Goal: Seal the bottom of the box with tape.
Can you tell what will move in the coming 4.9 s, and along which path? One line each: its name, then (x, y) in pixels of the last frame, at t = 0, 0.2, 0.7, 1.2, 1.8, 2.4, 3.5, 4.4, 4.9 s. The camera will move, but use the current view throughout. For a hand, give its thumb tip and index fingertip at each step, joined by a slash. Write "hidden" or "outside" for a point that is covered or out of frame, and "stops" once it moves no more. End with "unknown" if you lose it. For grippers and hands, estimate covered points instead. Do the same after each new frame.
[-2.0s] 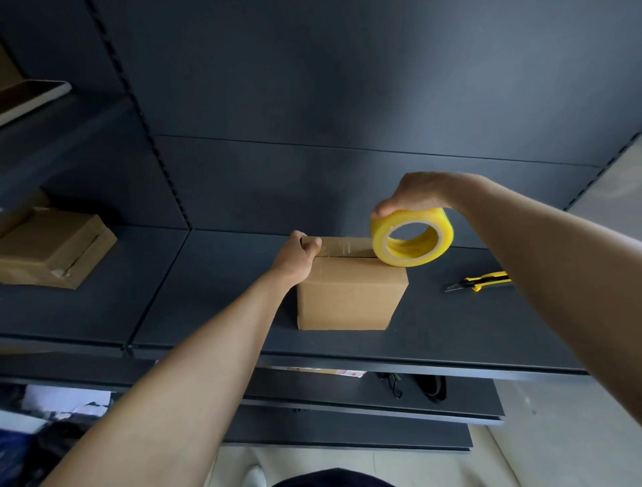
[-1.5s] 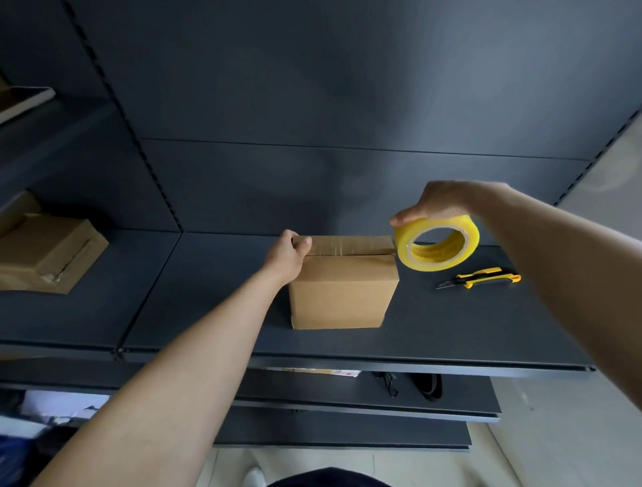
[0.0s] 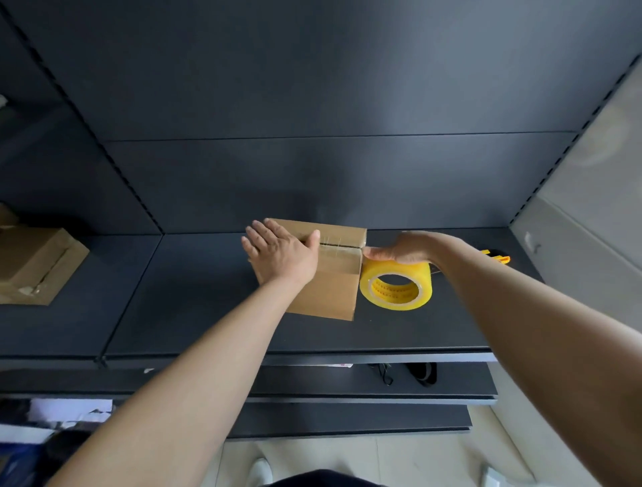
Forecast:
taped brown cardboard box: (319, 273) (302, 270) (286, 263) (282, 260) (266, 245) (268, 234) stops
yellow tape roll: (395, 283) (387, 291) (359, 301) (352, 305) (303, 316) (288, 314) (296, 298) (286, 302) (269, 304)
yellow and black utility knife: (487, 258) (487, 258) (487, 258) (487, 258) (487, 258) (487, 258) (478, 260) (306, 262) (285, 265)
left hand: (311, 231)/(262, 221) (343, 234)/(295, 219) (342, 250)/(313, 216) (332, 261)/(294, 219) (289, 257)/(291, 229) (275, 285)/(261, 286) (288, 256)/(273, 264) (292, 268)/(280, 270) (281, 264)/(268, 270)
right hand: (357, 249)/(394, 265) (349, 253)/(384, 269) (356, 281)/(355, 287) (330, 281)/(344, 281) (306, 316)/(309, 311) (289, 304)/(290, 306) (464, 274)/(455, 255) (308, 269)/(311, 254) (302, 268)/(299, 256)

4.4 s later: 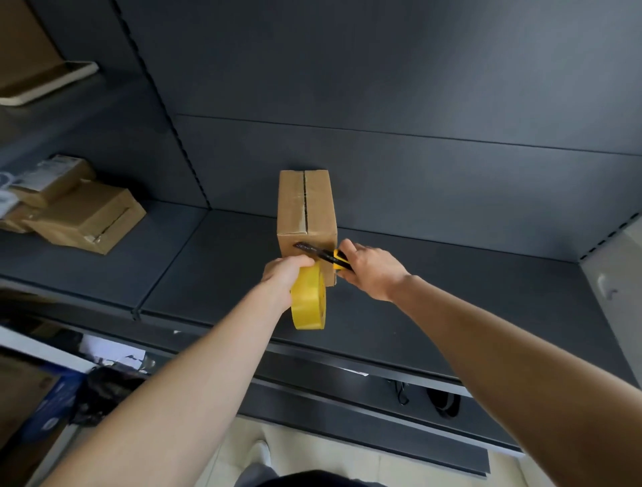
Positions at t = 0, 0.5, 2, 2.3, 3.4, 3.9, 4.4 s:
yellow tape roll: (308, 295) (289, 293) (310, 312) (330, 308) (379, 321) (381, 314) (348, 307)
yellow and black utility knife: (334, 258) (300, 254) (384, 299) (342, 280) stops
left hand: (321, 262)/(309, 263) (310, 256)/(298, 260) (332, 284)/(332, 281) (350, 283)/(348, 278) (373, 295)/(371, 286) (338, 279)/(352, 279) (295, 234)/(294, 213)
right hand: (337, 267)/(343, 252) (332, 265)/(330, 252) (406, 319)/(404, 292) (380, 312)/(365, 289) (407, 300)/(408, 291) (412, 301)/(411, 298) (329, 218)/(332, 236)

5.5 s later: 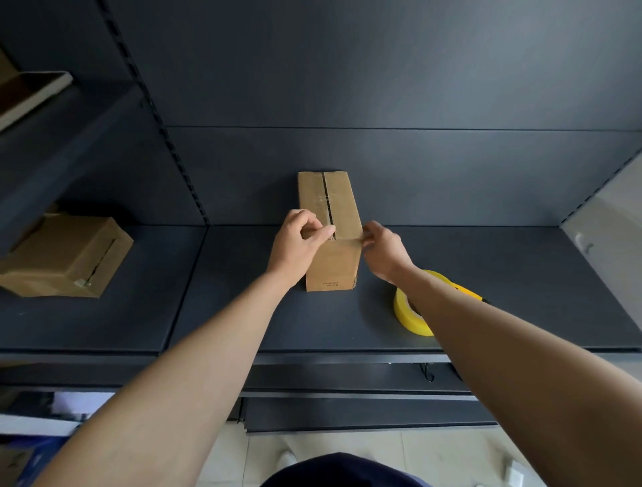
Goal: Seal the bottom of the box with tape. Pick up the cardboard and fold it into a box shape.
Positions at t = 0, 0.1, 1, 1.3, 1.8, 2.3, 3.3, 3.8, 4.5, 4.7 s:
taped brown cardboard box: (330, 231) (329, 231) (308, 242) (303, 246) (278, 227) (246, 219) (241, 206) stops
left hand: (330, 227)/(320, 232) (338, 224)/(317, 230) (302, 274)/(257, 238) (284, 248)/(259, 235) (200, 195)/(224, 227) (193, 204)/(193, 218) (165, 322)/(167, 302) outside unknown
right hand: (372, 244)/(358, 233) (374, 229)/(358, 218) (333, 227)/(337, 215) (340, 238)/(334, 217) (323, 178)/(314, 208) (272, 194)/(274, 205) (212, 290)/(206, 270) outside unknown

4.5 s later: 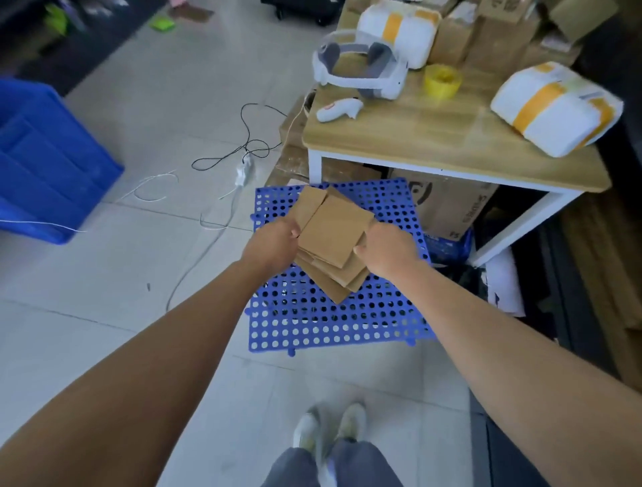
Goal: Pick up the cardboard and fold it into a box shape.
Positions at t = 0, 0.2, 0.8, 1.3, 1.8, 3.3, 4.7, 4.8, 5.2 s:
folding brown cardboard box with loose flaps: (329, 226) (329, 226) (325, 224) (324, 223) (405, 225) outside outside outside outside
left hand: (288, 234)/(297, 232) (292, 229)/(297, 225) (291, 221)/(286, 215) (291, 218)/(285, 221) (365, 206)/(352, 204) outside outside outside outside
right hand: (357, 242)/(373, 248) (351, 239)/(365, 240) (342, 237)/(355, 239) (345, 241)/(357, 240) (437, 259)/(441, 262) unknown

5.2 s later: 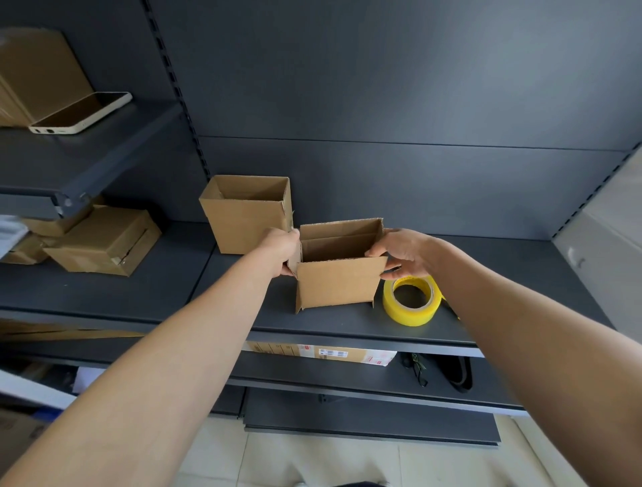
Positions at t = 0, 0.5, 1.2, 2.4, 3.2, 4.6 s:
left hand: (297, 232)/(291, 240) (306, 235)/(292, 237) (303, 247)/(301, 244) (307, 253)/(301, 232) (304, 251)/(303, 228) (314, 249)/(303, 235)
right hand: (367, 258)/(363, 247) (369, 265)/(369, 253) (373, 259)/(370, 253) (378, 268)/(369, 261) (376, 266)/(370, 257) (367, 252)/(367, 254)

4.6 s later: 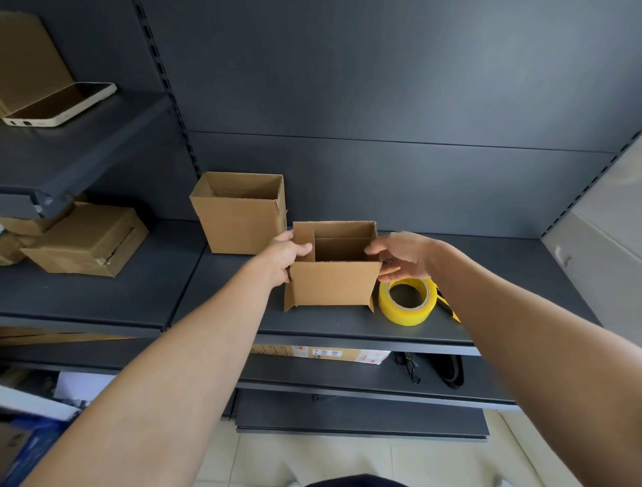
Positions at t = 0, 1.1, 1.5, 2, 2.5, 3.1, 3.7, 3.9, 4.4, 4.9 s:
folding brown cardboard box with loose flaps: (334, 266) (334, 265) (333, 265) (336, 263) (337, 264) (334, 261) (337, 247) (338, 245) (341, 265) (337, 271)
left hand: (311, 249)/(299, 234) (323, 271)/(293, 236) (335, 272)/(290, 234) (334, 268)/(296, 233) (324, 277)/(301, 234) (312, 256)/(309, 247) (318, 235)/(301, 216) (320, 225)/(302, 197) (320, 245)/(316, 225) (313, 243)/(309, 231)
right hand: (365, 253)/(364, 254) (367, 234)/(364, 237) (367, 233)/(370, 236) (356, 232)/(359, 236) (364, 253)/(367, 235) (370, 247)/(363, 246) (369, 194)/(367, 224) (372, 198)/(366, 221) (371, 242)/(368, 233) (368, 245)/(361, 238)

